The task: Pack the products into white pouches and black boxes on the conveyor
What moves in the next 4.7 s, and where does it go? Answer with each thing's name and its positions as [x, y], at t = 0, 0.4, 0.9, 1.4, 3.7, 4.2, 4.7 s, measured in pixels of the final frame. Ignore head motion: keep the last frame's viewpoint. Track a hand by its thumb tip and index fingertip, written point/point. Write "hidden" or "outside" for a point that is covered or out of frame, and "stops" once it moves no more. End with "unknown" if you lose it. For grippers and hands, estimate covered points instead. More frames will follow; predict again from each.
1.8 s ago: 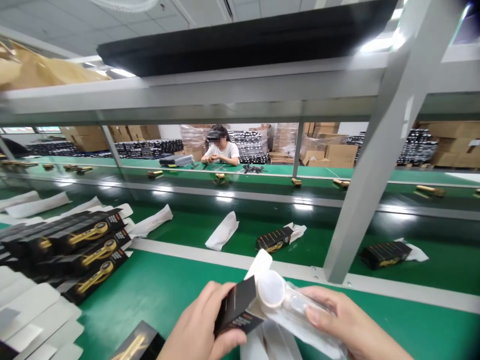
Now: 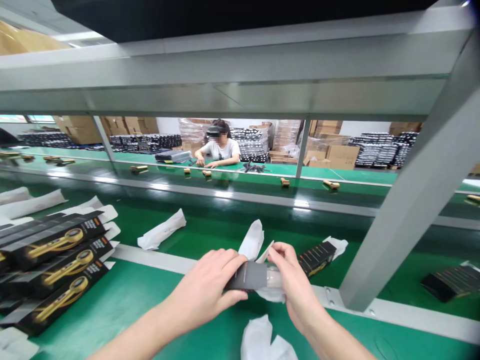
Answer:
black product box: [246, 276] [220, 231] [284, 292] stops
product in white pouch with clear cover: [273, 281] [240, 233] [317, 289] stops
product in white pouch: [252, 240] [252, 240] [273, 260] outside hidden hidden hidden
left hand: [247, 297]/[248, 270] [220, 240]/[220, 230] [253, 241]/[255, 252] [263, 290]/[268, 310] outside unknown
right hand: [273, 248]/[268, 252] [261, 244]/[262, 236] [277, 269]/[271, 266] unknown

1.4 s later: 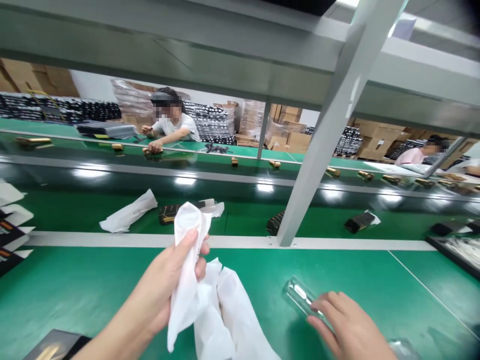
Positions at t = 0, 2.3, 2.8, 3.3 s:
black product box: [57, 347] outside hidden hidden
left hand: [204, 236]/[209, 250] outside unknown

